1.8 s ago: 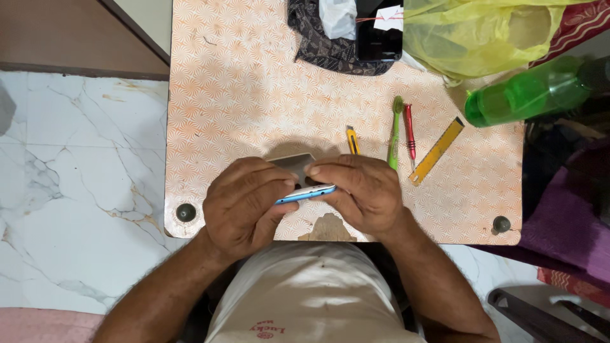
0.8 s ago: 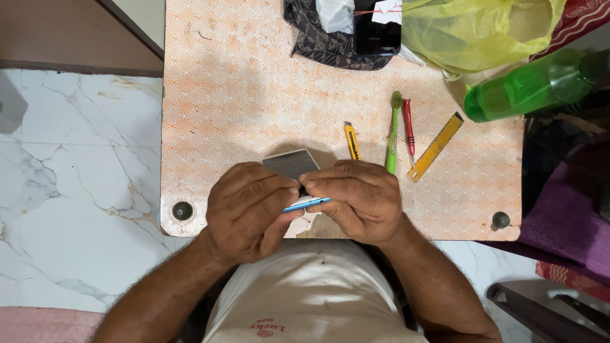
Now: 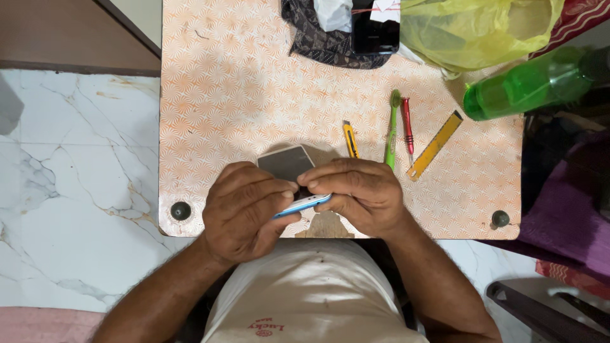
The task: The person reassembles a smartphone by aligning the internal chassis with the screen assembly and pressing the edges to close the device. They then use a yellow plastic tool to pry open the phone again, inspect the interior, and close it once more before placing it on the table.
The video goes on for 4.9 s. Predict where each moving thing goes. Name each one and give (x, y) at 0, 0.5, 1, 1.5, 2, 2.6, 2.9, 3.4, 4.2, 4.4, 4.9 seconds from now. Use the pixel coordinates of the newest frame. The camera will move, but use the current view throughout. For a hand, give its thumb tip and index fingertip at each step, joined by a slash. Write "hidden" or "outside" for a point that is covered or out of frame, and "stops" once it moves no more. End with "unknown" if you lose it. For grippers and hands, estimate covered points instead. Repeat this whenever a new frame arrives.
left hand: (306, 218)/(290, 197) (326, 235)/(314, 211) (297, 222)/(293, 198) (305, 216)/(291, 191) (223, 175)/(231, 152) (182, 150)/(200, 141) (194, 129)/(211, 126) (238, 145)/(252, 127) (243, 132)/(258, 97) (252, 97)/(291, 98) (253, 86)/(302, 107)
right hand: (316, 207)/(313, 184) (328, 220)/(324, 203) (312, 207)/(313, 185) (296, 200)/(299, 179) (318, 187)/(323, 168) (306, 202)/(311, 183) (303, 209)/(313, 189) (348, 165)/(330, 150) (315, 181)/(311, 166) (303, 191)/(299, 165) (290, 191)/(307, 156)

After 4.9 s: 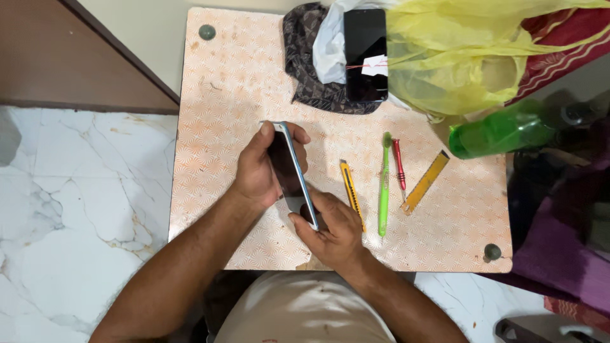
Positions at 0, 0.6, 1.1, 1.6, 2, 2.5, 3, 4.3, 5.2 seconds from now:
left hand: (261, 124)/(302, 143) (229, 123)/(308, 133) (232, 125)/(311, 133) (237, 119)/(307, 135) stops
right hand: (291, 215)/(306, 183) (304, 214)/(302, 195) (305, 210)/(301, 194) (302, 206)/(298, 192) stops

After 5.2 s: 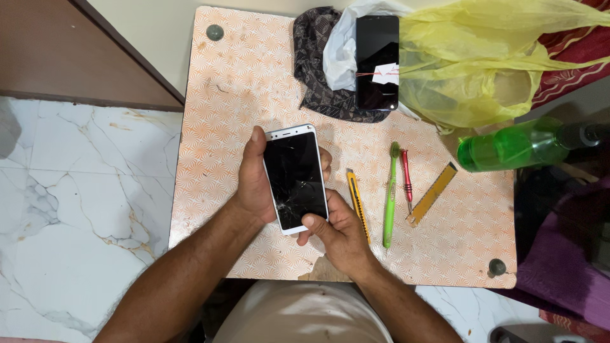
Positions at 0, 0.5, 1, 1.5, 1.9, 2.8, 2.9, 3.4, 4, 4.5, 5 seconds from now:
left hand: (249, 127)/(316, 151) (249, 127)/(316, 151) (250, 127)/(317, 152) (251, 128)/(317, 151) (251, 127)/(317, 151) (250, 127)/(316, 152) (250, 127)/(316, 152) (252, 138)/(329, 144) (262, 136)/(320, 133) (244, 127)/(300, 134) (270, 131)/(311, 128)

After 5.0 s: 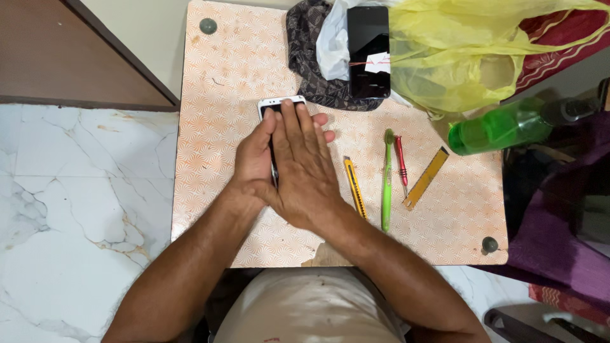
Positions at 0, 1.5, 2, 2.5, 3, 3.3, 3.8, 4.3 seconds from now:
left hand: (268, 111)/(308, 109) (219, 104)/(313, 106) (225, 102)/(298, 121) (272, 109)/(297, 120) (293, 137)/(319, 132) (250, 118)/(315, 123) (250, 125)/(314, 132) (258, 134)/(313, 142)
right hand: (244, 191)/(282, 115) (280, 195)/(282, 164) (279, 195)/(281, 162) (301, 184)/(302, 165) (313, 180)/(301, 180) (309, 182)/(297, 183) stops

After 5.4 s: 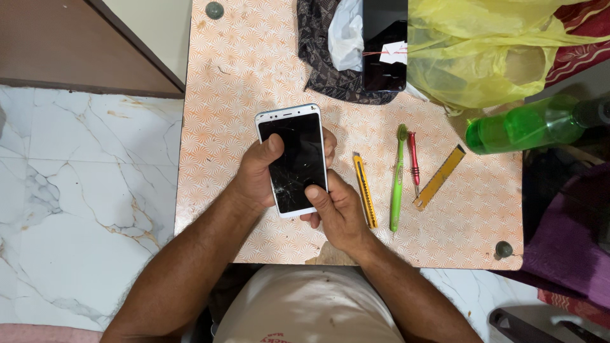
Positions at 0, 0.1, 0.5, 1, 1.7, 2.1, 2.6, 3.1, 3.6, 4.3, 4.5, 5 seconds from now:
left hand: (270, 140)/(321, 144) (271, 141)/(321, 142) (271, 141)/(322, 145) (275, 141)/(322, 145) (277, 143)/(323, 146) (278, 143)/(323, 147) (279, 146)/(323, 149) (281, 150)/(325, 149) (279, 150)/(324, 150) (275, 146)/(319, 150) (275, 146)/(321, 153) (246, 129)/(322, 141)

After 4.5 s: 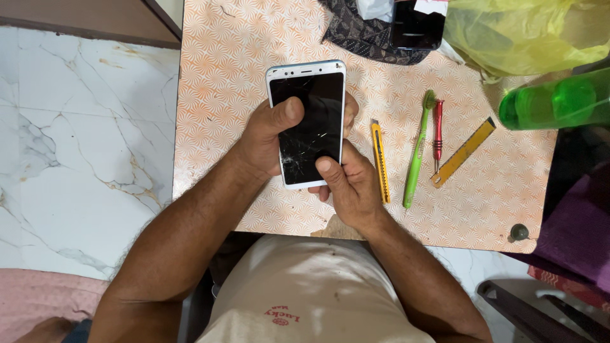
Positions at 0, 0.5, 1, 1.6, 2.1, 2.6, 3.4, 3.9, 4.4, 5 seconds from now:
left hand: (290, 102)/(342, 114) (254, 78)/(344, 99) (261, 81)/(341, 98) (272, 98)/(342, 119) (253, 76)/(340, 91) (267, 86)/(344, 96) (277, 92)/(343, 95) (287, 96)/(343, 99) (296, 104)/(342, 96) (320, 107)/(320, 41)
right hand: (325, 161)/(310, 149) (325, 157)/(310, 150) (324, 159)/(310, 151) (323, 162)/(307, 155) (323, 159)/(308, 155) (323, 159)/(309, 153) (323, 158)/(308, 152) (321, 158)/(309, 152) (322, 159)/(308, 151) (312, 159)/(336, 113)

